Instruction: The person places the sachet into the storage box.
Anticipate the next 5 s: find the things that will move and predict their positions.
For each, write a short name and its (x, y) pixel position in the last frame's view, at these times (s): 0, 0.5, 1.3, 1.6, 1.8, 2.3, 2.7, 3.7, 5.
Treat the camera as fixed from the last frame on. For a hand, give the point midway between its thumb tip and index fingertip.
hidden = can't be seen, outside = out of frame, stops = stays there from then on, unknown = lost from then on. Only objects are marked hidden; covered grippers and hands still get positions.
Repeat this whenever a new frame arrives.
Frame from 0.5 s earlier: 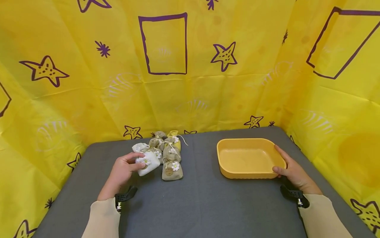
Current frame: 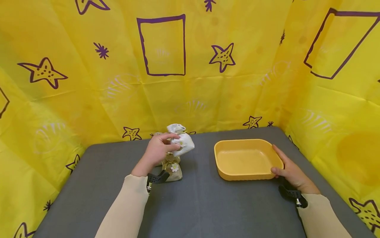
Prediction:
white sachet with flower: (181, 141) (222, 141) (242, 147) (247, 148) (253, 148) stops
left hand: (178, 143) (221, 145) (243, 150) (249, 152) (255, 152) (260, 151) (256, 146) (164, 161) (164, 169)

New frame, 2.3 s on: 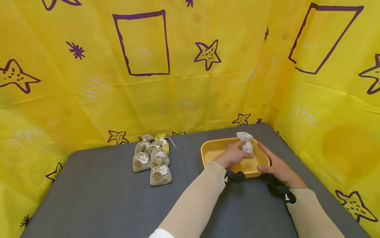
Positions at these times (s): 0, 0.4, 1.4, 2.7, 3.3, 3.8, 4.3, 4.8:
left hand: (250, 149) (245, 144) (150, 166) (151, 173) (159, 178) (163, 176) (164, 178) (159, 172)

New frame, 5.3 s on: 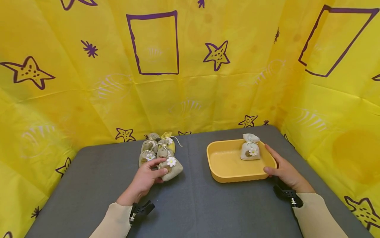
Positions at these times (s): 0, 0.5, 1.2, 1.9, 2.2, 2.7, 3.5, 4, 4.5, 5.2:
tan sachet with flower: (170, 166) (177, 151) (227, 145) (233, 151) stops
left hand: (165, 167) (174, 153) (225, 146) (233, 153) (238, 153) (240, 152) (225, 153) (163, 162) (130, 159) (140, 158)

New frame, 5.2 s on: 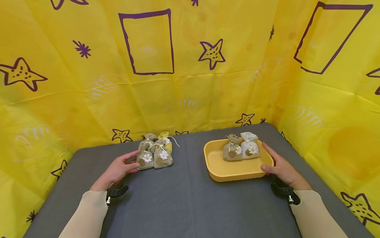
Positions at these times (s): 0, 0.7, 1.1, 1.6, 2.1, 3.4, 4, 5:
tan sachet with flower: (145, 159) (145, 160) (145, 164) (144, 172) (144, 173) (193, 155) (220, 149) (217, 151)
left hand: (137, 159) (142, 163) (141, 167) (140, 176) (140, 177) (189, 157) (216, 150) (215, 152)

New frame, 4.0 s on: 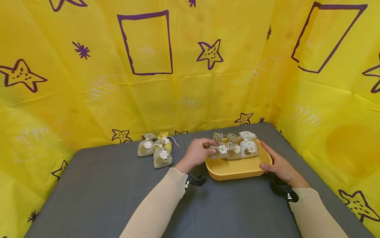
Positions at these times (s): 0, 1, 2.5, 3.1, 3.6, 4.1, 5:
left hand: (215, 149) (213, 151) (157, 163) (128, 167) (146, 160) (155, 157) (162, 164)

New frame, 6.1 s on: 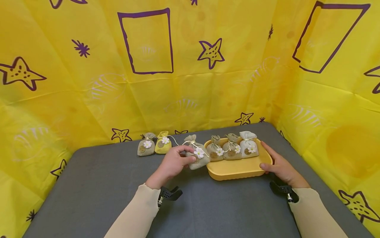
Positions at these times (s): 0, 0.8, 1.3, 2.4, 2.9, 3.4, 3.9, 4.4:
tan sachet with flower: (197, 155) (252, 153) (255, 156) stops
left hand: (194, 158) (249, 155) (257, 159) (248, 163) (206, 179) (149, 177) (126, 156) (134, 143)

